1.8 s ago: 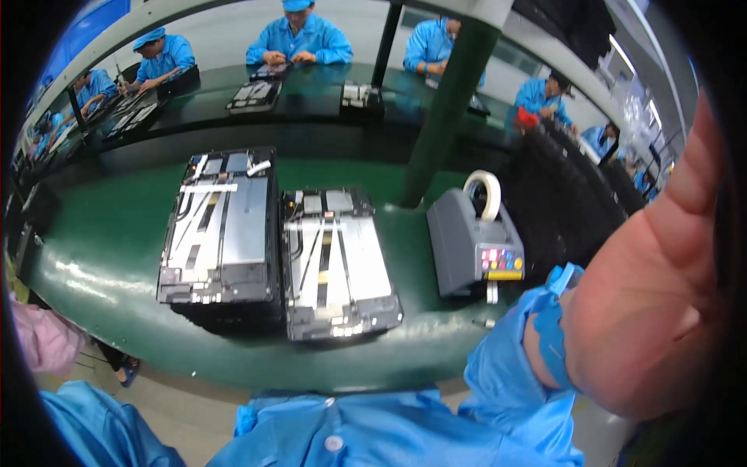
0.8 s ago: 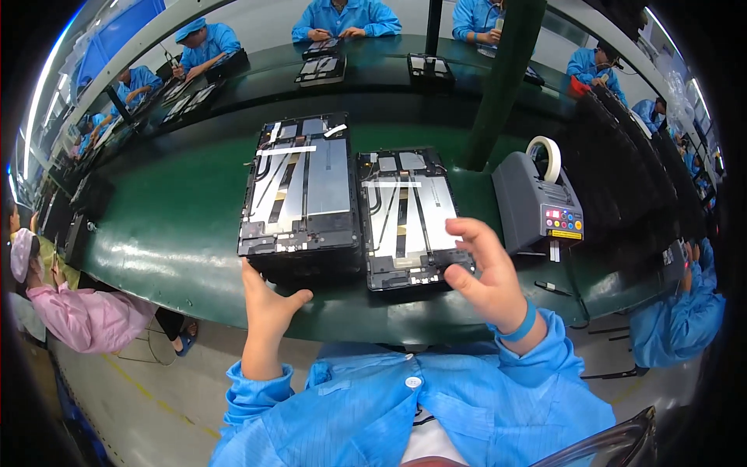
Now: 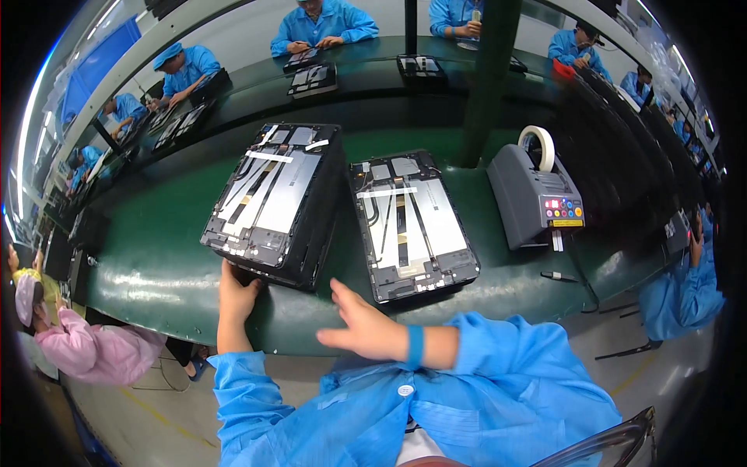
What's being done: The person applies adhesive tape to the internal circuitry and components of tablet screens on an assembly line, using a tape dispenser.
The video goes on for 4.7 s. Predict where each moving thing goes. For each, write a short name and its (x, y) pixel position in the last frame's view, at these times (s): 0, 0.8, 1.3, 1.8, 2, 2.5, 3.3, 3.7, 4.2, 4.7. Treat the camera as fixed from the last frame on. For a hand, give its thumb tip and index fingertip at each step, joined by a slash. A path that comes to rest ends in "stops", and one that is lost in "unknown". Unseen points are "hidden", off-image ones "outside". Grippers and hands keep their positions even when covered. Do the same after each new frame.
tall stack of tablet screens with black foam: (275, 205) (225, 242) stops
left hand: (255, 283)/(236, 253) (226, 333)/(199, 312) (151, 292)/(117, 264) outside outside outside outside outside outside unknown
right hand: (318, 336)/(327, 283) (279, 341)/(275, 290) (488, 381)/(461, 357) (495, 349)/(475, 332) (504, 337)/(485, 324) (500, 319)/(481, 312) (499, 303)/(482, 299) (501, 297)/(485, 294) (504, 296)/(488, 295) (509, 286)/(495, 284)

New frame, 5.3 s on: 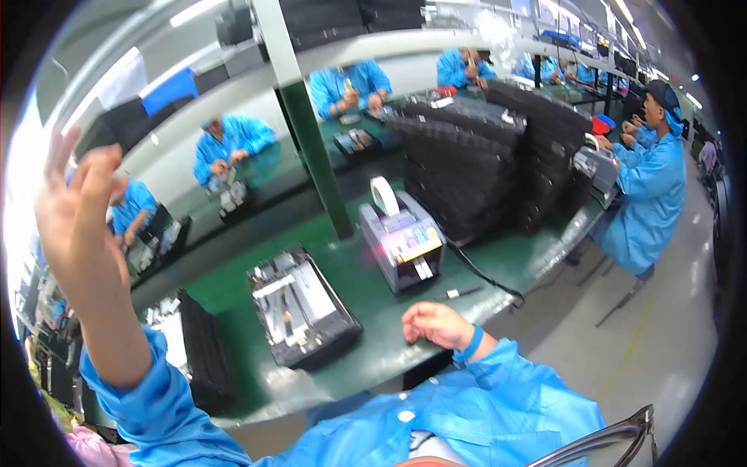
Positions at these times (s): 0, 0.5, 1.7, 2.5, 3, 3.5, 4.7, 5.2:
tablet screen with exposed circuitry: (299, 305) (299, 305) (297, 306) (321, 356) (320, 348) stops
strip of white tape: hidden (424, 267) (342, 298) (356, 318) (261, 313) (260, 311) (281, 313) (288, 317)
strip of white tape: hidden (431, 265) (349, 300) (375, 311) (272, 304) (260, 299) (280, 293) (287, 297)
left hand: (101, 159)/(78, 133) (280, 370)/(267, 354) (270, 346)/(256, 325) (269, 373)/(276, 357) (280, 344)/(270, 331) (283, 347)/(276, 334) (287, 347)/(280, 327) (283, 346)/(277, 325)
right hand: (416, 320)/(406, 319) (430, 266)/(426, 277) (340, 312)/(339, 306) (363, 333)/(361, 322) (288, 325)/(279, 314) (278, 315)/(268, 307) (280, 307)/(290, 307) (288, 309)/(297, 301)

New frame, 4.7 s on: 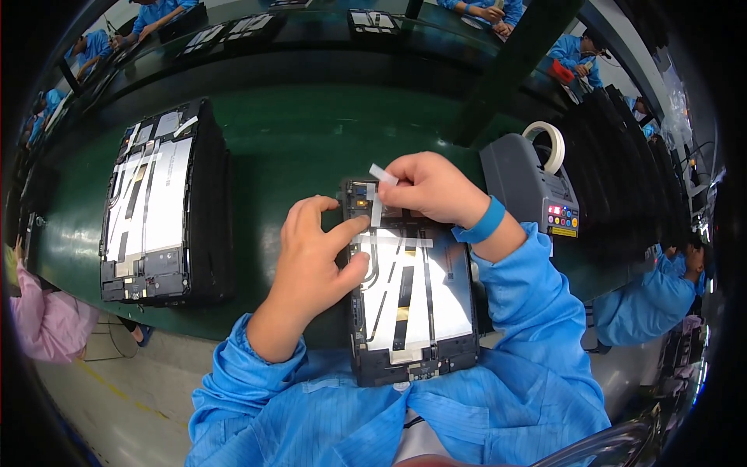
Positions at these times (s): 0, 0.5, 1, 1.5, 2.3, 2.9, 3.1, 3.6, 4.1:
strip of white tape: (383, 175) (378, 182) (370, 231) (413, 311) (476, 214) (452, 165) (439, 214) stops
left hand: (358, 258)/(359, 224) (354, 255)/(360, 222) (354, 256)/(359, 222) (404, 315)/(397, 309) (425, 242)/(441, 218) (424, 242)/(434, 215) (422, 236)/(429, 216) (431, 217)/(423, 217) (423, 213)/(423, 200)
right hand: (377, 197)/(382, 201) (374, 201)/(387, 194) (392, 236)/(378, 226) (420, 314)/(422, 297) (473, 234)/(473, 222) (445, 204)/(449, 183) (451, 210)/(452, 210) (445, 213)/(450, 214) (446, 201)/(457, 212)

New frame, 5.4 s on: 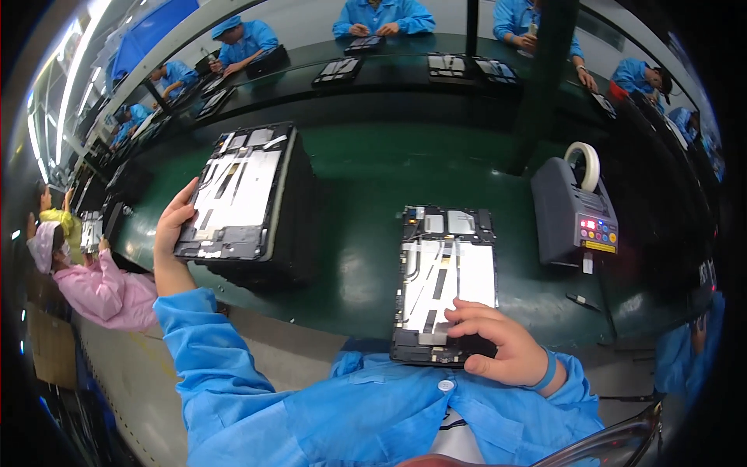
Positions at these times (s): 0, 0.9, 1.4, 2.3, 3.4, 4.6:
strip of white tape: hidden (589, 262) (589, 262) (487, 284) (388, 208) (420, 228)
strip of white tape: hidden (589, 263) (589, 263) (490, 285) (400, 200) (426, 199)
left hand: (188, 212)/(199, 182) (506, 219)/(530, 205) (414, 269)/(415, 251) (440, 317)/(433, 313) (406, 270)/(404, 245) (406, 270)/(408, 241)
right hand: (461, 372)/(451, 336) (670, 263)/(665, 254) (584, 274)/(571, 275) (460, 323)/(466, 304) (415, 223)/(404, 206) (421, 222)/(425, 224)

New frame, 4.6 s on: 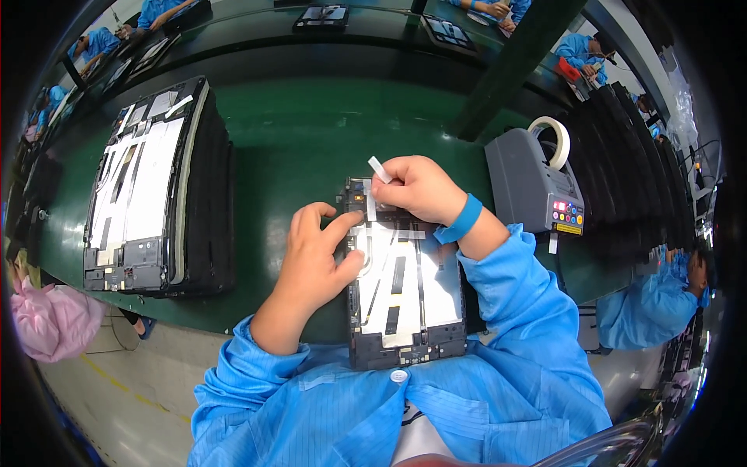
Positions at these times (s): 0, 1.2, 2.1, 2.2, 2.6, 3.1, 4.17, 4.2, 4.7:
tablet screen with exposed circuitry: (404, 273) (404, 273) (404, 273) (404, 273) (404, 273) (404, 273) (404, 273) (404, 273) (382, 261)
strip of white tape: (371, 205) (367, 190) (367, 190) (367, 190) hidden hidden hidden hidden (321, 151)
strip of white tape: (379, 169) (356, 232) (474, 227) (471, 212) (444, 168) (448, 171) (428, 207) (428, 207) (423, 158)
left hand: (355, 255)/(354, 219) (354, 250)/(359, 214) (446, 233)/(442, 217) (445, 220)/(450, 199) (414, 227)/(430, 211) (414, 226)/(425, 206) (399, 224)/(398, 189) (389, 237)/(386, 190) (358, 400)/(272, 273)
right hand: (370, 196)/(373, 198) (377, 241)/(365, 225) (472, 238)/(471, 238) (470, 221)/(467, 222) (436, 194)/(441, 176) (444, 199)/(447, 185) (437, 213)/(444, 208) (444, 224)/(448, 215) (441, 319)/(448, 239)

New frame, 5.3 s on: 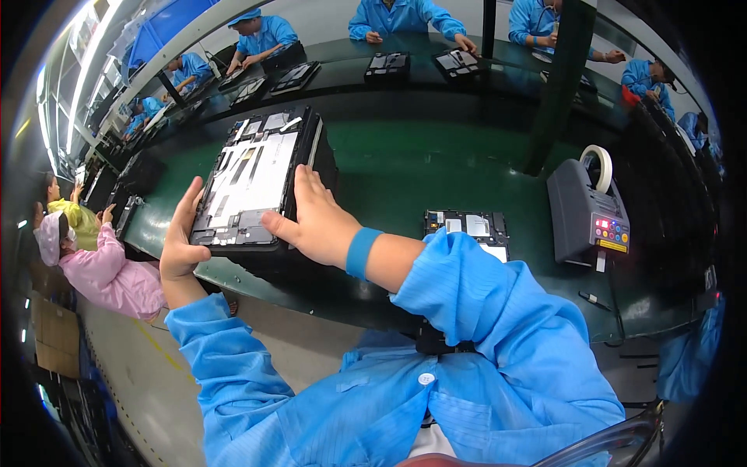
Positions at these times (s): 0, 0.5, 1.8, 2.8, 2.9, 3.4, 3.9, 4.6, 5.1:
small stack of tablet screens with black foam: hidden hidden (683, 158) (680, 157) (682, 158) (689, 229) (495, 274) (490, 266) (455, 272)
left hand: (210, 253)/(205, 179) (164, 221)/(205, 194) (665, 206)/(636, 194) (651, 129)/(650, 150) (653, 129)/(653, 149) (601, 141)/(591, 131) (393, 260)/(439, 254) (394, 229)/(429, 211) (365, 264)/(394, 245)
right hand: (265, 219)/(306, 167) (289, 200)/(318, 180) (693, 220)/(679, 218) (699, 197)/(676, 186) (696, 195)/(677, 184) (698, 257)/(677, 230) (509, 336)/(512, 316) (528, 286)/(527, 223) (602, 274)/(597, 272)

